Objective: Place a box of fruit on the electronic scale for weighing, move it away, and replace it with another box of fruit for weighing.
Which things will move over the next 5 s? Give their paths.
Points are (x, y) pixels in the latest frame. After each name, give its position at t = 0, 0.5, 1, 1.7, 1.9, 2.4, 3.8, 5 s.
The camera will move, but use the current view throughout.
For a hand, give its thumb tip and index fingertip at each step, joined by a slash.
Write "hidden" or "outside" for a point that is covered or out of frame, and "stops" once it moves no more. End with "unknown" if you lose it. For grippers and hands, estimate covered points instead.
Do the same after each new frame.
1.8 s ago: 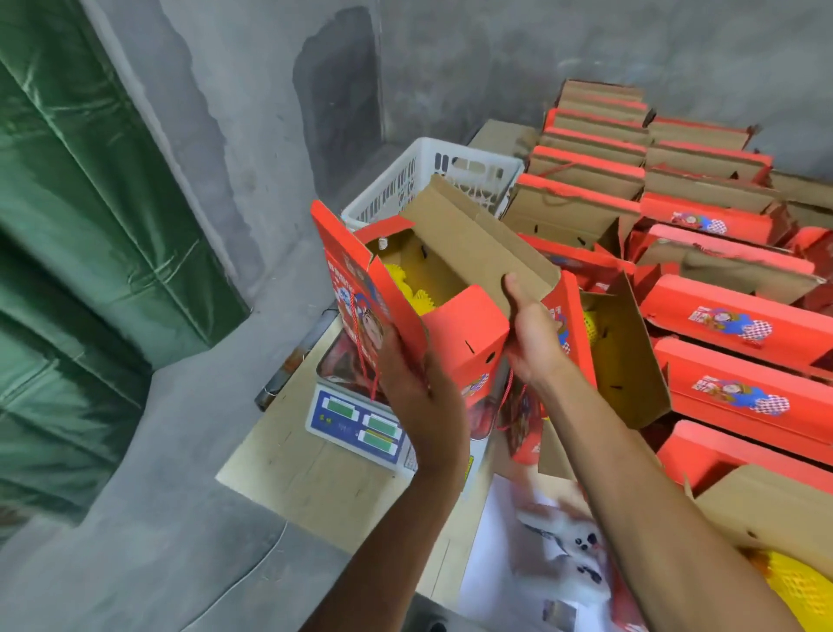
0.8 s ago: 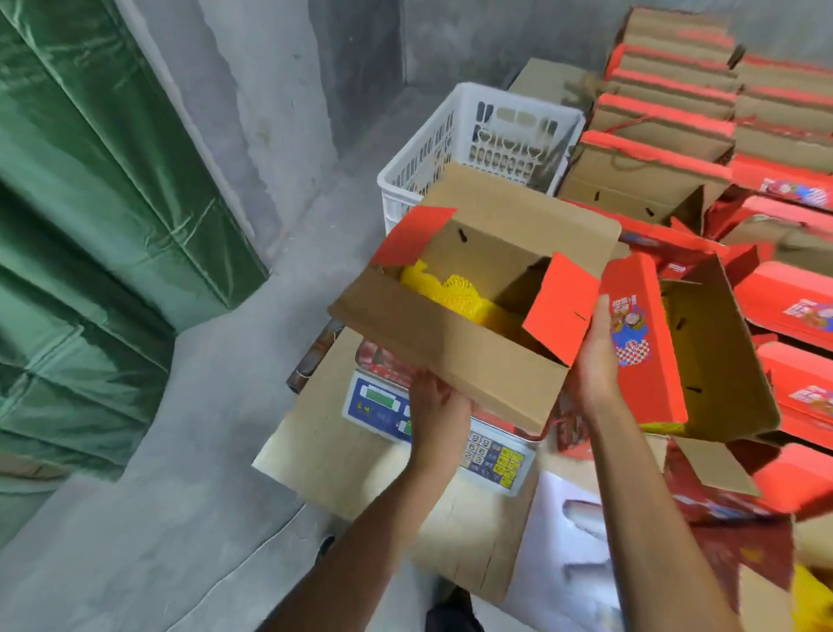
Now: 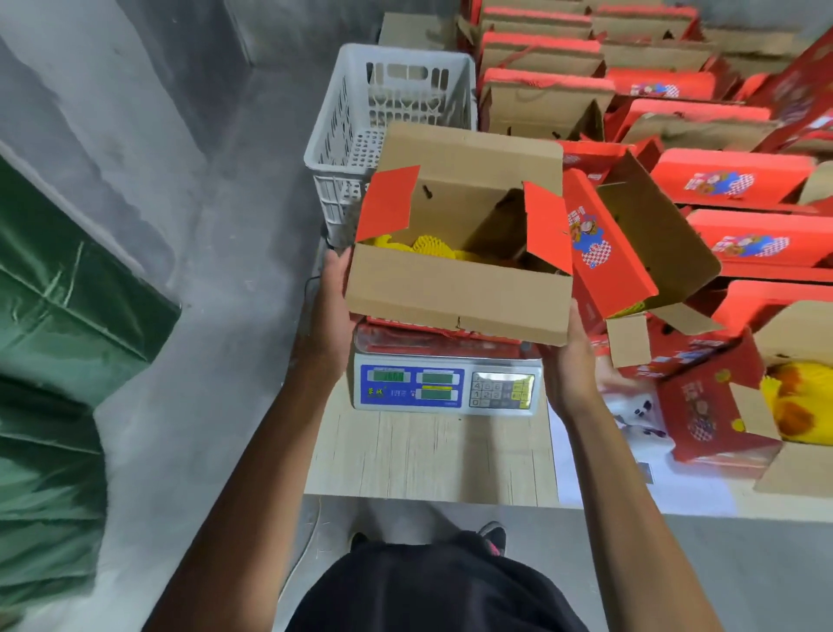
red fruit box with red side flaps: (462, 248) (463, 248) (464, 250) (466, 249) (466, 250) (464, 250) (479, 218) outside
left hand: (333, 253)/(385, 247) (342, 257)/(368, 252) (345, 262)/(384, 258) (343, 263)/(383, 261) (344, 264)/(383, 265) (346, 266)/(389, 267) (362, 193)/(368, 216) (751, 49)/(741, 101)
right hand: (561, 300)/(537, 294) (572, 298)/(536, 299) (572, 299)/(545, 300) (574, 298)/(544, 300) (573, 296)/(544, 298) (574, 298)/(548, 298) (588, 219)/(559, 232) outside

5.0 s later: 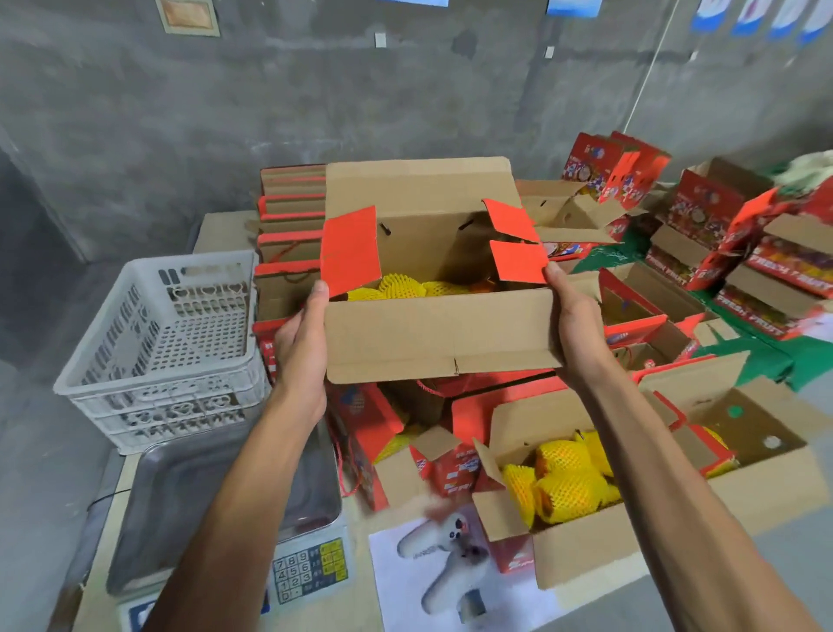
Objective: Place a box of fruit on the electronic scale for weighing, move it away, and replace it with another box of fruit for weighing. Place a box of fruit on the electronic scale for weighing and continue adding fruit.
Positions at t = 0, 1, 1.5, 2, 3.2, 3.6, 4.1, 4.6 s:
red fruit box with red side flaps: (440, 280) (507, 258) (476, 247) (465, 241) (448, 234) (455, 243) stops
red fruit box with brown flaps: (579, 485) (579, 485) (579, 485) (579, 485) (579, 485) (579, 485) (579, 485) (558, 496)
left hand: (322, 284)/(345, 308) (463, 244)/(465, 275) (443, 224)/(452, 251) (428, 219)/(431, 245) (412, 219)/(411, 244) (429, 288)/(436, 294) (509, 372)/(519, 376) (543, 411)/(543, 412)
right hand: (547, 264)/(524, 274) (608, 229)/(588, 252) (569, 220)/(559, 240) (551, 209)/(536, 229) (523, 210)/(514, 230) (557, 266)/(549, 273) (582, 369)/(580, 376) (591, 420)/(588, 411)

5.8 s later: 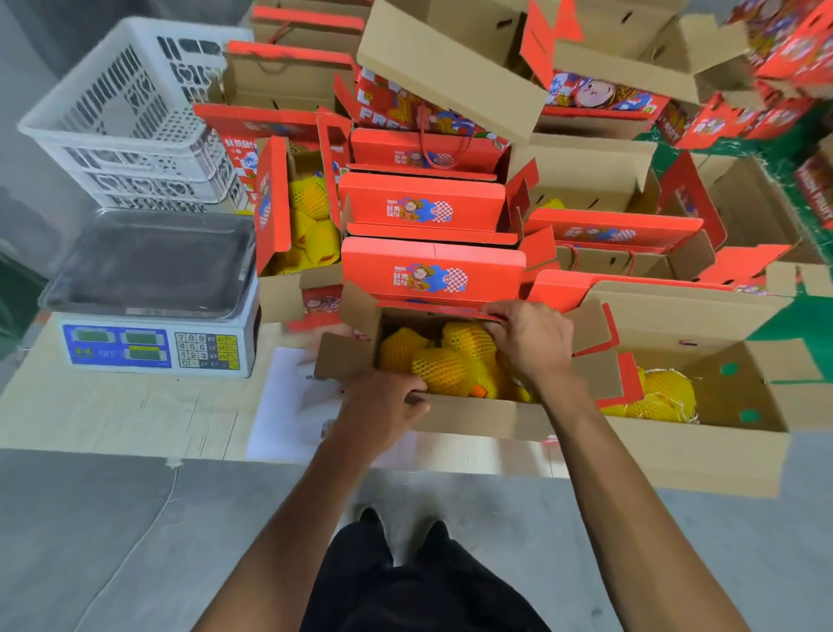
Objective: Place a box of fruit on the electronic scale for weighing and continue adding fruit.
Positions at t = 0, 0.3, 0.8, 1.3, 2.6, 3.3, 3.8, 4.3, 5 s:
red fruit box with brown flaps: (456, 371) (452, 361) (427, 340) (262, 351) (142, 223) (105, 220) (35, 194) (2, 188) (2, 188)
left hand: (433, 394)/(427, 382) (435, 393)/(429, 387) (398, 404)/(390, 410) (99, 456)/(125, 459) outside/(22, 231) (5, 223)/(14, 223) outside outside outside
right hand: (483, 318)/(484, 305) (484, 304)/(490, 300) (450, 272)/(465, 262) (172, 293)/(219, 286) (59, 113)/(96, 108) (58, 137)/(82, 131) (2, 156)/(25, 118) (9, 189)/(53, 166) (60, 212)/(68, 221)

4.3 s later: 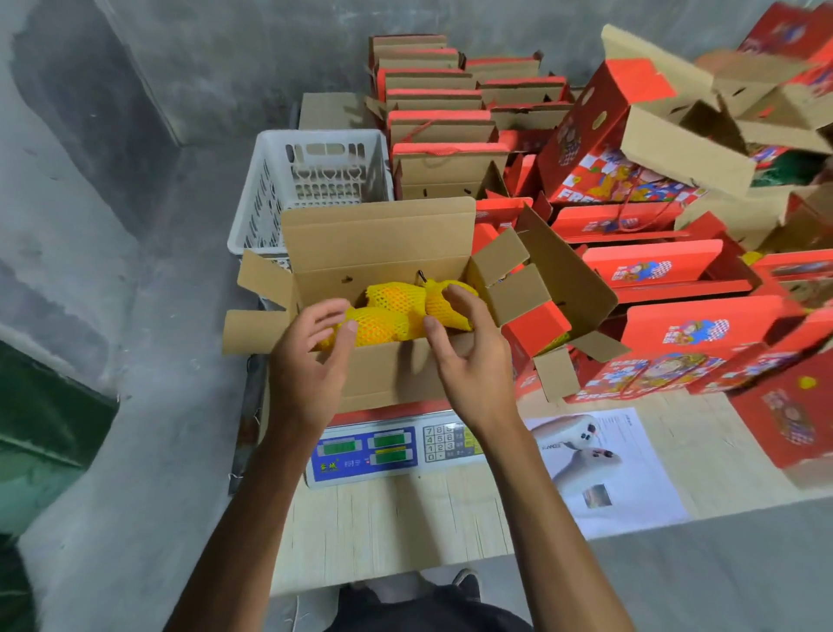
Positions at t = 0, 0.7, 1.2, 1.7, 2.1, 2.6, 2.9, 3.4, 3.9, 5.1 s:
mango in yellow foam net: (329, 322) (329, 322) (329, 322) (329, 322) (334, 324) (338, 314) (322, 289) (308, 324) (307, 332) (336, 304)
left hand: (351, 322)/(346, 302) (193, 376)/(269, 347) (189, 390)/(258, 360) (275, 350)/(274, 327) (322, 319)/(349, 297) (330, 327)/(344, 293) (319, 317)/(318, 256) (310, 323)/(278, 297) (302, 334)/(279, 311) (364, 287)/(305, 275)
right hand: (431, 319)/(449, 290) (488, 333)/(454, 338) (456, 340)/(427, 346) (444, 339)/(416, 346) (445, 336)/(414, 343) (460, 333)/(429, 340) (454, 336)/(425, 343) (449, 336)/(421, 341) (443, 347)/(415, 350) (467, 359)/(443, 356)

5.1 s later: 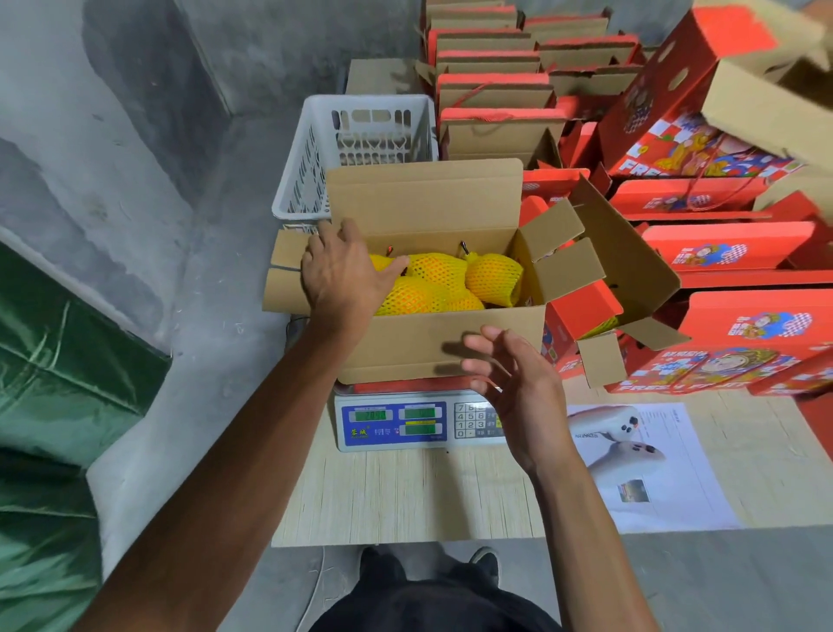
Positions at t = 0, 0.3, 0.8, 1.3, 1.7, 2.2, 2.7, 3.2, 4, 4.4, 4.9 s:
mango in yellow foam net: (375, 271) (375, 278) (353, 288) stops
mango in yellow foam net: (410, 297) (410, 297) (400, 292) (375, 265) (394, 275) (396, 288) (406, 294) (402, 293) (400, 288) (401, 294) (401, 295)
mango in yellow foam net: (495, 279) (495, 279) (495, 279) (495, 279) (495, 279) (495, 279) (495, 279) (487, 277) (487, 270) (489, 261) (490, 262)
left hand: (404, 254)/(345, 238) (402, 270)/(369, 260) (444, 306)/(394, 272) (403, 290)/(360, 242) (423, 284)/(382, 254) (426, 268)/(395, 271) (431, 272)/(412, 276) (432, 287)/(417, 281) (418, 284)/(406, 278) (415, 294)/(404, 276) (408, 298)/(396, 276)
right hand: (507, 334)/(482, 329) (504, 334)/(480, 330) (493, 337)/(468, 334) (493, 344)/(468, 340) (484, 340)/(459, 335) (488, 334)/(463, 330) (496, 247)/(486, 251) (480, 287)/(475, 253) (472, 298)/(475, 232) (467, 290)/(490, 225) (462, 288)/(491, 226)

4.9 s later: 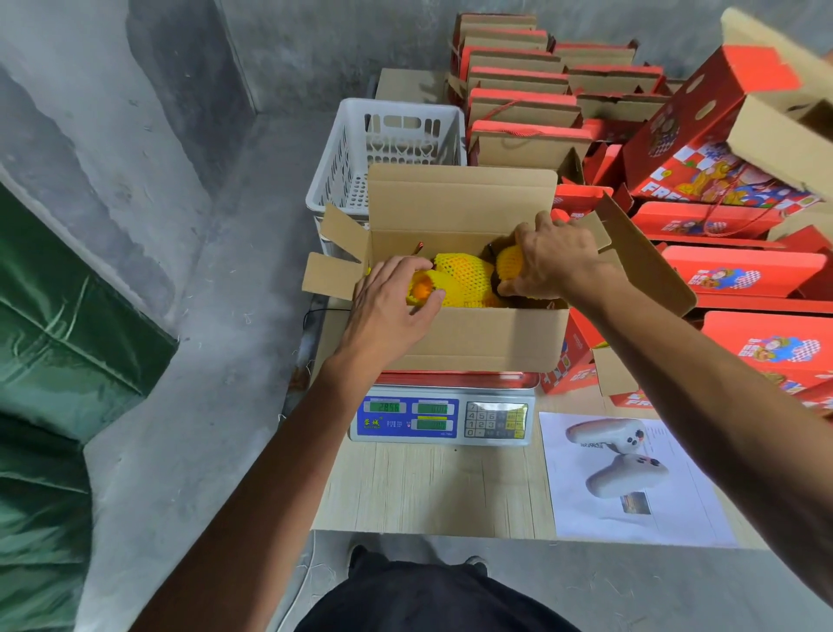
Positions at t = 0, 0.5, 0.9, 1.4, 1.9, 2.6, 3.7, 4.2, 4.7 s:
red fruit box with brown flaps: (462, 278) (462, 278) (462, 278) (459, 279) (460, 280) (457, 284) (457, 283) (476, 334) (502, 404)
mango in yellow foam net: (517, 265) (516, 262) (517, 280) (517, 289) stops
left hand: (439, 291)/(429, 269) (436, 293)/(427, 272) (431, 295)/(425, 274) (387, 270)/(363, 243) (333, 258)/(321, 251) (353, 260)/(372, 259) (359, 274)/(376, 264) unknown
right hand: (489, 287)/(520, 231) (491, 282)/(527, 231) (513, 269)/(524, 242) (544, 251)/(564, 250) (617, 237)/(584, 236) (559, 254)/(536, 254) (565, 269)/(542, 280) unknown

